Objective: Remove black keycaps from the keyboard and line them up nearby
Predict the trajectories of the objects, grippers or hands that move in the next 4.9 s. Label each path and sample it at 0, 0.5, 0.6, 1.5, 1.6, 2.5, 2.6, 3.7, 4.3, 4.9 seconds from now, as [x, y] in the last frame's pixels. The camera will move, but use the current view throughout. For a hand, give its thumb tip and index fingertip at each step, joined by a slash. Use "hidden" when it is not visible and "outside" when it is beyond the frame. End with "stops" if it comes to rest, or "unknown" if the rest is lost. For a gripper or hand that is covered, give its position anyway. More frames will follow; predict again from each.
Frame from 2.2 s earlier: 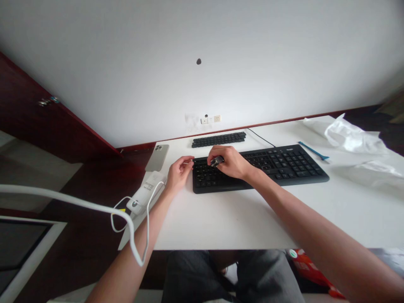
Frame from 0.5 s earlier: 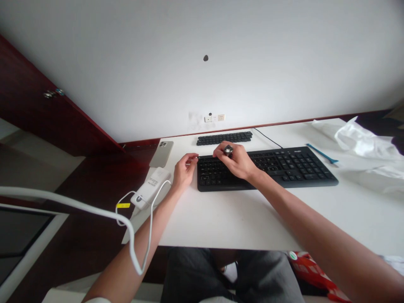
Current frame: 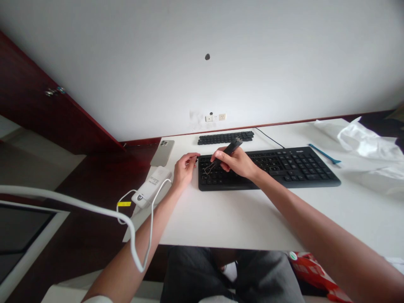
black keycap puller: [228, 151] [217, 151] [216, 151] [211, 158] [209, 159] [215, 154] [215, 154] [215, 154] [206, 163] [221, 148]
right hand: [213, 154]/[212, 162] [211, 161]/[214, 165] [210, 164]/[213, 167] [209, 170]/[213, 172] [208, 170]/[213, 173] [210, 167]/[211, 168] [210, 167]/[211, 168] [210, 167]/[211, 169] [205, 174]/[213, 177] [213, 157]/[217, 162]

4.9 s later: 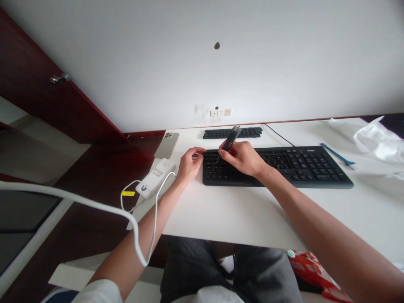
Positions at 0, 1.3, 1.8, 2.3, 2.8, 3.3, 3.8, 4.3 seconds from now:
black keycap puller: [229, 142] [247, 133] [250, 131] [249, 131] [247, 132] [247, 134] [248, 133] [241, 144]
left hand: [201, 155]/[206, 152] [202, 141]/[206, 135] [203, 141]/[207, 141] [205, 141]/[206, 140] [204, 141]/[206, 141] [204, 141]/[205, 134] [205, 141]/[202, 131] [198, 139]/[198, 130]
right hand: [220, 152]/[224, 157] [234, 139]/[232, 146] [236, 136]/[235, 143] [236, 136]/[235, 144] [235, 137]/[234, 145] [234, 137]/[234, 145] [233, 138]/[232, 145] [229, 145]/[229, 147]

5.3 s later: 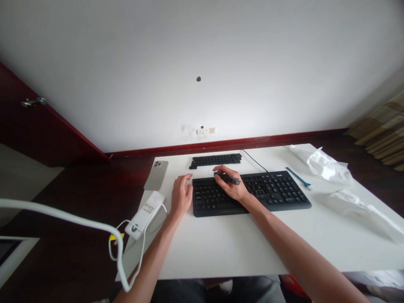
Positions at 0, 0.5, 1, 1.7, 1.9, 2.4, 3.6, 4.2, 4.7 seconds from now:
black keycap puller: [228, 178] [230, 174] [225, 182] [219, 184] [212, 186] [209, 197] [200, 186] [215, 188] [214, 188]
left hand: [188, 185]/[193, 177] [202, 198]/[206, 199] [203, 199]/[208, 201] [199, 195]/[203, 198] [197, 196]/[203, 197] [205, 205]/[206, 200] [208, 202]/[207, 200] stops
right hand: [217, 176]/[214, 173] [216, 176]/[216, 185] [212, 187]/[213, 192] [209, 190]/[211, 200] [204, 194]/[215, 200] [207, 204]/[215, 206] [195, 194]/[206, 197] [207, 195]/[213, 204] [205, 197]/[212, 205]

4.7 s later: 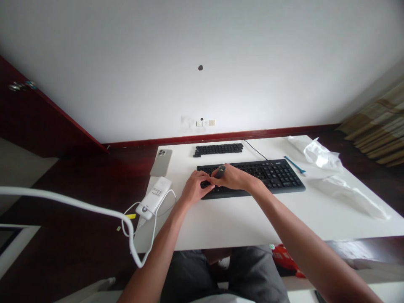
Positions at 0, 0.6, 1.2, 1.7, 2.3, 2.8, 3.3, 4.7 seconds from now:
black keycap puller: [220, 173] [228, 176] [232, 167] [221, 172] [220, 174] [222, 171] [214, 171] [230, 170]
right hand: [212, 180]/[219, 187] [218, 185]/[217, 187] [219, 171]/[219, 178] [210, 180]/[217, 187] [214, 187]/[217, 190] [210, 180]/[215, 186] [211, 183]/[219, 188] [217, 177]/[216, 181]

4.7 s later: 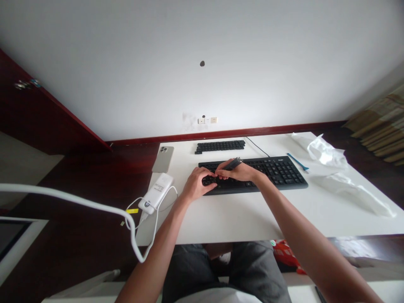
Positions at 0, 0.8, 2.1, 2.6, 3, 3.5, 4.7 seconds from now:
black keycap puller: [231, 166] [249, 155] stops
small black keycap: hidden [212, 179] [206, 158] [204, 155] [204, 154] stops
left hand: [215, 184]/[215, 177] [213, 180]/[213, 180] [206, 160]/[206, 158] [205, 156]/[205, 154] [205, 155]/[206, 154] [203, 154]/[204, 152] [201, 154]/[201, 149]
right hand: [218, 173]/[217, 177] [235, 150]/[230, 156] stops

